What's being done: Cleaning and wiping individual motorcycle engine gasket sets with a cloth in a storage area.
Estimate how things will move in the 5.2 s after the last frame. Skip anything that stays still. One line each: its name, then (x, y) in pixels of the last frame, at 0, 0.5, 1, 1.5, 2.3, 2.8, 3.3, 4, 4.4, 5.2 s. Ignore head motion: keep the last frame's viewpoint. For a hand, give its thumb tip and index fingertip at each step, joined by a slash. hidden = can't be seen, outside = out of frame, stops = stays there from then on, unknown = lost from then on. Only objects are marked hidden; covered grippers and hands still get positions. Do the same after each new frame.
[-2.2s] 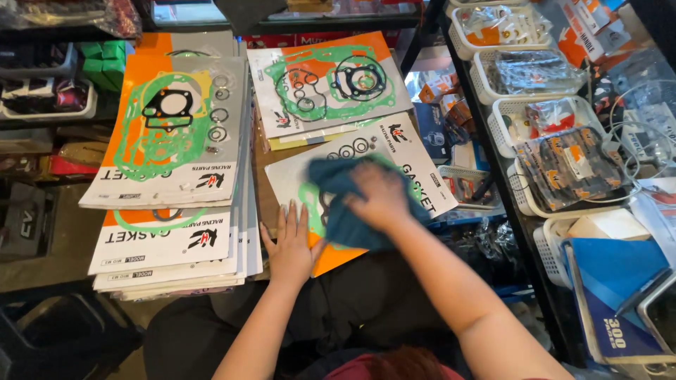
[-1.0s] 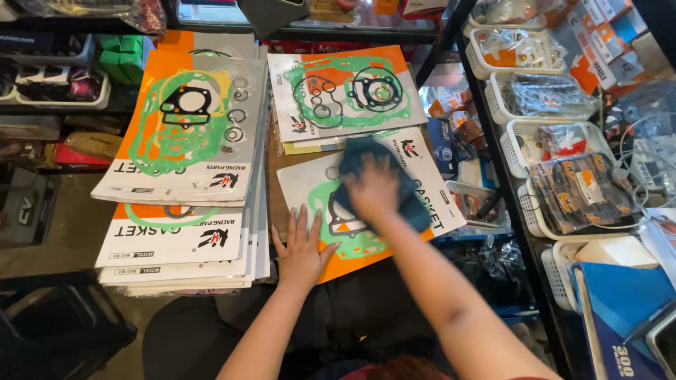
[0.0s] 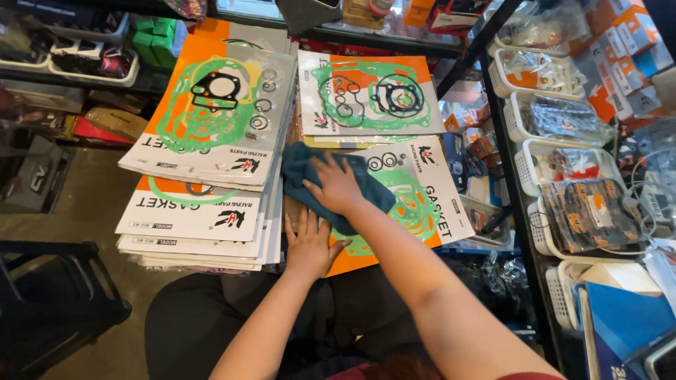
teal cloth: (332, 186) (374, 211) (358, 234) (388, 221) (356, 218) (417, 190) (349, 192) (411, 176) (364, 189) (380, 206)
left hand: (351, 244)/(330, 218) (350, 240)/(318, 203) (348, 244)/(327, 207) (346, 248)/(332, 214) (341, 251)/(325, 222) (352, 245)/(335, 206) (347, 248)/(329, 218) (355, 247)/(335, 207) (352, 248)/(331, 216) (351, 246)/(332, 214)
right hand: (307, 188)/(310, 166) (355, 228)/(369, 199) (364, 247)/(360, 219) (369, 239)/(379, 209) (337, 234)/(346, 206) (410, 187)/(432, 164) (335, 201)/(334, 179) (392, 171)/(414, 161) (364, 200)/(362, 178) (373, 233)/(378, 207)

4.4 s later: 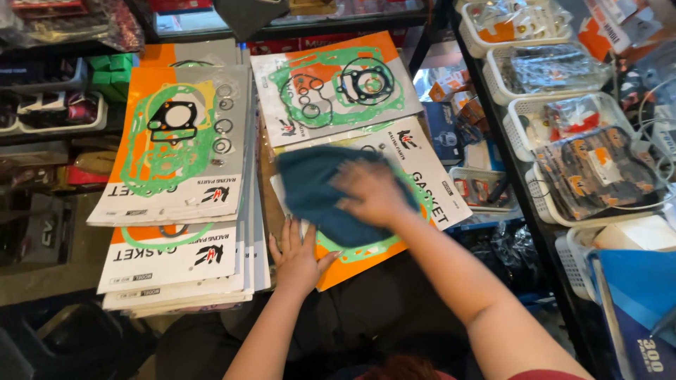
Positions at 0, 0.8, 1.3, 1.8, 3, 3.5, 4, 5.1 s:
teal cloth: (340, 192) (359, 207) (411, 190) (520, 161) (486, 204) (550, 200) (459, 199) (410, 164)
gasket pack with green gaskets: (368, 198) (368, 198) (365, 203) (387, 156) (345, 90) stops
gasket pack with green and yellow gaskets: (177, 144) (177, 144) (177, 144) (177, 144) (186, 156) (281, 92) (354, 193) (356, 188)
left hand: (340, 255)/(313, 225) (338, 253)/(313, 223) (368, 279)/(358, 238) (369, 235)/(390, 216) (252, 206)/(227, 190) (278, 228)/(282, 206) (343, 265)/(338, 242) (337, 247)/(315, 216)
right hand: (341, 203)/(336, 181) (357, 237)/(359, 208) (425, 199)/(438, 182) (563, 176)/(585, 156) (521, 195)/(525, 184) (577, 225)/(600, 208) (461, 204)/(471, 176) (394, 169)/(410, 145)

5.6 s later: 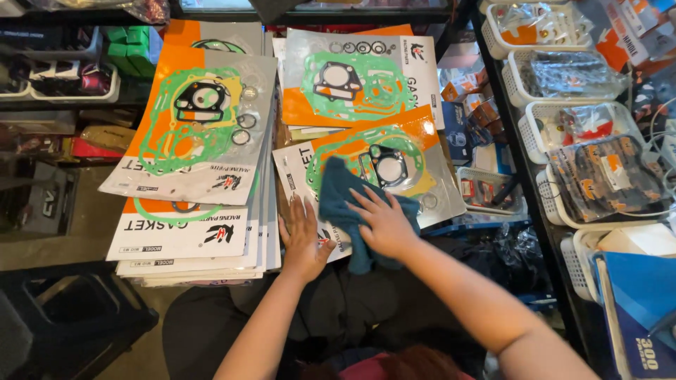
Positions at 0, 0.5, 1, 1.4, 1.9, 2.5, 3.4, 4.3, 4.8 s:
teal cloth: (361, 209) (327, 209) (321, 202) (354, 247) (368, 206) (403, 181) (414, 197) (353, 194) (416, 183)
left hand: (337, 242)/(309, 202) (335, 245)/(306, 201) (338, 245)/(308, 203) (341, 228)/(314, 198) (342, 234)/(326, 201) (344, 234)/(327, 201) (346, 234)/(328, 202) (338, 239)/(325, 217) (351, 233)/(326, 204)
right hand: (359, 232)/(345, 207) (318, 225)/(301, 183) (315, 217)/(307, 192) (363, 262)/(363, 240) (377, 239)/(379, 217) (416, 186)/(426, 159) (410, 210)/(433, 187) (338, 204)/(336, 172) (430, 184)/(446, 168)

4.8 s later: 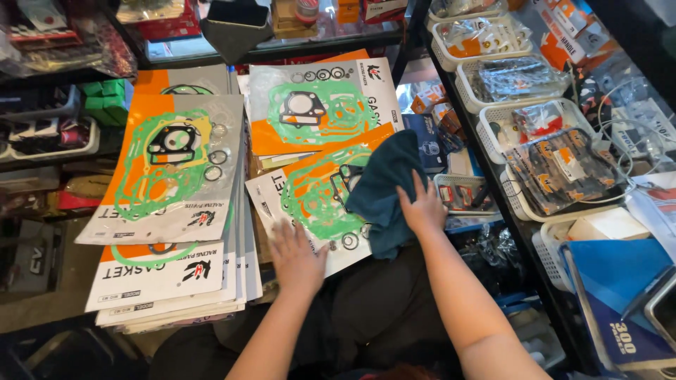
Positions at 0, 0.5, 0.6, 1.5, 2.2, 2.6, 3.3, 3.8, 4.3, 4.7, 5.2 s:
teal cloth: (387, 192) (401, 190) (406, 190) (443, 207) (436, 199) (435, 201) (449, 190) (369, 205) (369, 190) (385, 188) (313, 217)
gasket pack with green and yellow gaskets: (338, 196) (339, 200) (341, 198) (344, 91) (318, 105) stops
gasket pack with green and yellow gaskets: (169, 169) (169, 169) (169, 169) (169, 169) (168, 169) (160, 178) (339, 209) stops
left hand: (327, 250)/(300, 225) (350, 270)/(345, 228) (338, 253)/(349, 232) (313, 147)/(323, 130) (252, 165)/(214, 145) (213, 172)/(203, 165) (345, 274)/(341, 243) (301, 262)/(295, 239) (299, 264)/(292, 239) (299, 258)/(292, 237) (297, 260)/(288, 242)
right hand: (399, 191)/(413, 173) (424, 184)/(433, 179) (432, 182)/(437, 179) (436, 178)/(440, 172) (419, 200)/(425, 189) (409, 212)/(416, 198) (378, 212)/(384, 196) (371, 224)/(373, 206) (351, 200)/(359, 174) (373, 196)/(387, 176) (304, 241)/(299, 216)

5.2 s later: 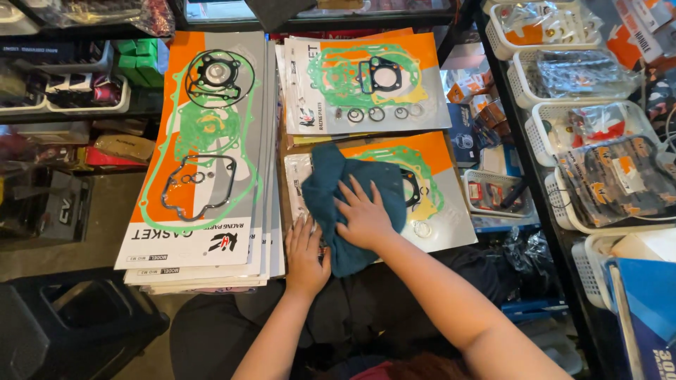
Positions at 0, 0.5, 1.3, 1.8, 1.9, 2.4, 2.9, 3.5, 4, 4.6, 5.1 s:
teal cloth: (351, 203) (402, 193) (427, 186) (426, 185) (427, 187) (422, 187) stops
left hand: (330, 245)/(323, 225) (333, 246)/(317, 218) (343, 238)/(341, 231) (378, 200)/(377, 199) (381, 198)/(379, 198) (372, 193)/(371, 195) (320, 213)/(322, 211) (338, 208)/(338, 208) stops
right hand: (339, 226)/(336, 200) (383, 197)/(392, 175) (418, 187)/(429, 169) (418, 183)/(430, 169) (417, 185)/(431, 167) (375, 218)/(382, 191) (377, 205)/(378, 200) (380, 203)/(380, 198) stops

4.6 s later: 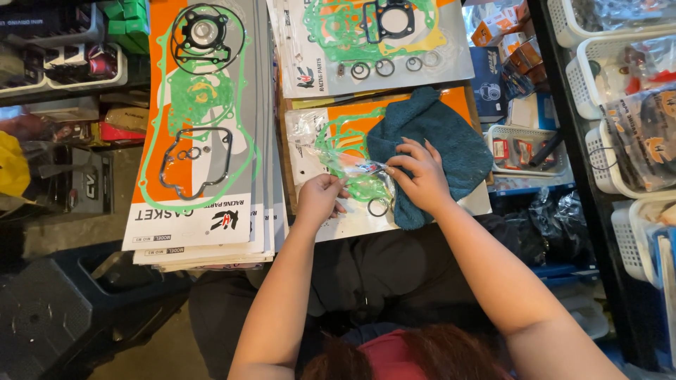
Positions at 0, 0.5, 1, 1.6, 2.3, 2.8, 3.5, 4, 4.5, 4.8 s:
teal cloth: (428, 153) (428, 153) (428, 153) (419, 154) (411, 149) stops
right hand: (387, 171)/(388, 166) (387, 170)/(388, 167) (386, 171)/(388, 167) (364, 177)/(366, 172) (352, 176)/(357, 169) (352, 174)/(357, 169) stops

